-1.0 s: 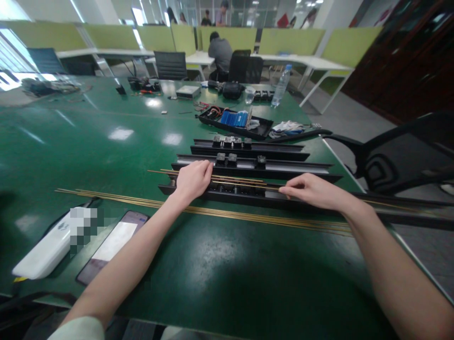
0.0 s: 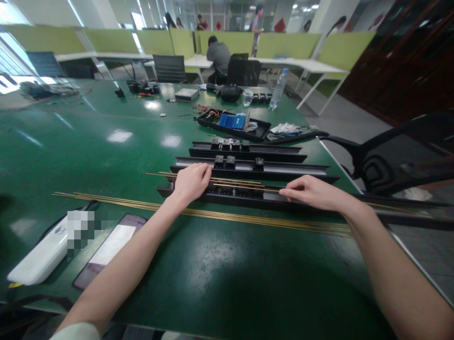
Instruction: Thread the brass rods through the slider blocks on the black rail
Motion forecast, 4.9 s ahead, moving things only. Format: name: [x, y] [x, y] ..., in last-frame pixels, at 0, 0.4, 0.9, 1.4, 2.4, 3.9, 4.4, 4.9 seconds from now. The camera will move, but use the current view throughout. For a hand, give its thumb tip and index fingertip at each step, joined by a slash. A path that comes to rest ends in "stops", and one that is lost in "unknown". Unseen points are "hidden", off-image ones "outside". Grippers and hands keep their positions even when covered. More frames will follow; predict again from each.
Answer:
left hand: [211, 168]/[207, 177] [212, 168]/[207, 178] [214, 169]/[208, 178] [221, 185]/[214, 179] [221, 183]/[215, 180] [220, 177]/[214, 181] stops
right hand: [277, 194]/[291, 204] [278, 194]/[290, 205] [280, 195]/[292, 205] [281, 195]/[293, 204] [267, 188]/[272, 201] [262, 188]/[268, 200] stops

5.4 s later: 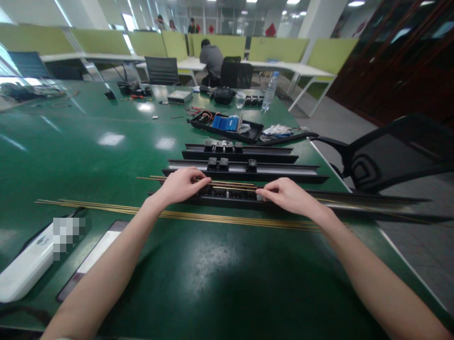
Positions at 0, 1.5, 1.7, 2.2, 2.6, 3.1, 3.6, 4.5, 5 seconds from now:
left hand: [211, 179]/[207, 183] [221, 191]/[211, 183] [221, 204]/[217, 182] [220, 195]/[218, 182] [220, 194]/[219, 182] [209, 177]/[210, 177] [204, 171]/[198, 181] stops
right hand: [256, 191]/[265, 203] [257, 191]/[265, 202] [257, 191]/[266, 203] [258, 191]/[267, 203] [258, 191]/[268, 204] [259, 191]/[269, 204] [260, 191]/[272, 205] stops

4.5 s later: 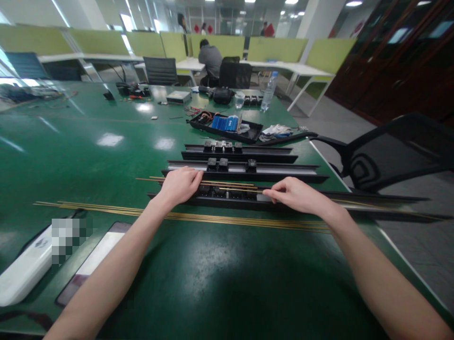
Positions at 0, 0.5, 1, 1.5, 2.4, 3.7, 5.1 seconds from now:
long brass rod: [296, 195] [297, 195] [297, 195] [299, 195] [303, 195] [308, 196] [321, 197]
right hand: [262, 192]/[274, 206] [262, 192]/[275, 206] [262, 192]/[275, 206] [264, 192]/[276, 206] [267, 193]/[281, 207] [272, 195]/[288, 207] [288, 197]/[304, 209]

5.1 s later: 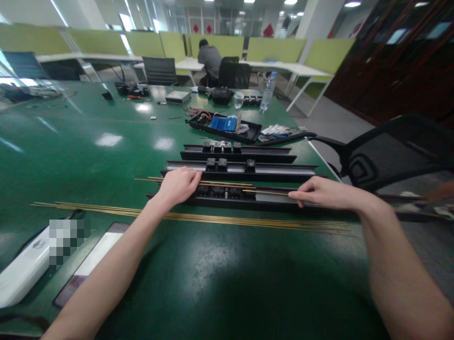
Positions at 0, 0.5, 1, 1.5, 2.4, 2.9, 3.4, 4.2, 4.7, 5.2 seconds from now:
long brass rod: [319, 196] [324, 197] [328, 197] [331, 201] [339, 209] [272, 207] [202, 220] [170, 190] [194, 209] [190, 216]
left hand: [202, 172]/[195, 184] [202, 173]/[195, 184] [202, 173]/[195, 184] [202, 173]/[196, 183] [269, 203]/[277, 205] [168, 177]/[180, 182] [235, 217]/[240, 219] [182, 192]/[183, 183] [190, 215]/[189, 216] [198, 225]/[206, 212]
right hand: [287, 197]/[302, 208] [291, 196]/[306, 208] [293, 197]/[311, 208] unknown

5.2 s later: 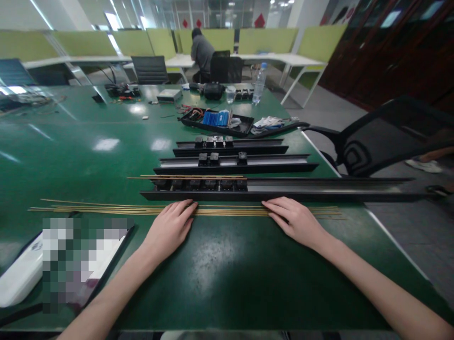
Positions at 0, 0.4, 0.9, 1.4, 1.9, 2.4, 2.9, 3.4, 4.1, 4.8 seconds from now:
left hand: [192, 218]/[199, 205] [194, 214]/[197, 214] [195, 213]/[200, 211] [199, 165]/[202, 161] [233, 183]/[234, 172] [236, 186]/[236, 176] stops
right hand: [273, 213]/[262, 204] [272, 215]/[263, 214] [273, 210]/[263, 208] [268, 180]/[261, 177] [249, 178]/[247, 179] [248, 178]/[247, 180] [251, 178]/[248, 179] [247, 178]/[249, 182] [244, 177]/[249, 185] [246, 177]/[252, 185]

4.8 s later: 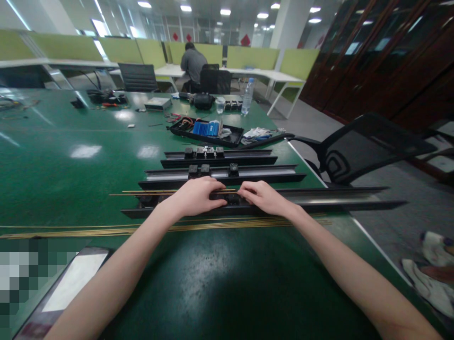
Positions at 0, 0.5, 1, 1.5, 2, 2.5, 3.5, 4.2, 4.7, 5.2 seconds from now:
left hand: [227, 202]/[227, 191] [226, 202]/[223, 190] [221, 204]/[219, 193] [221, 205]/[218, 194] [221, 205]/[217, 194] [219, 205]/[216, 193] [199, 208]/[195, 184] [188, 211]/[184, 193] stops

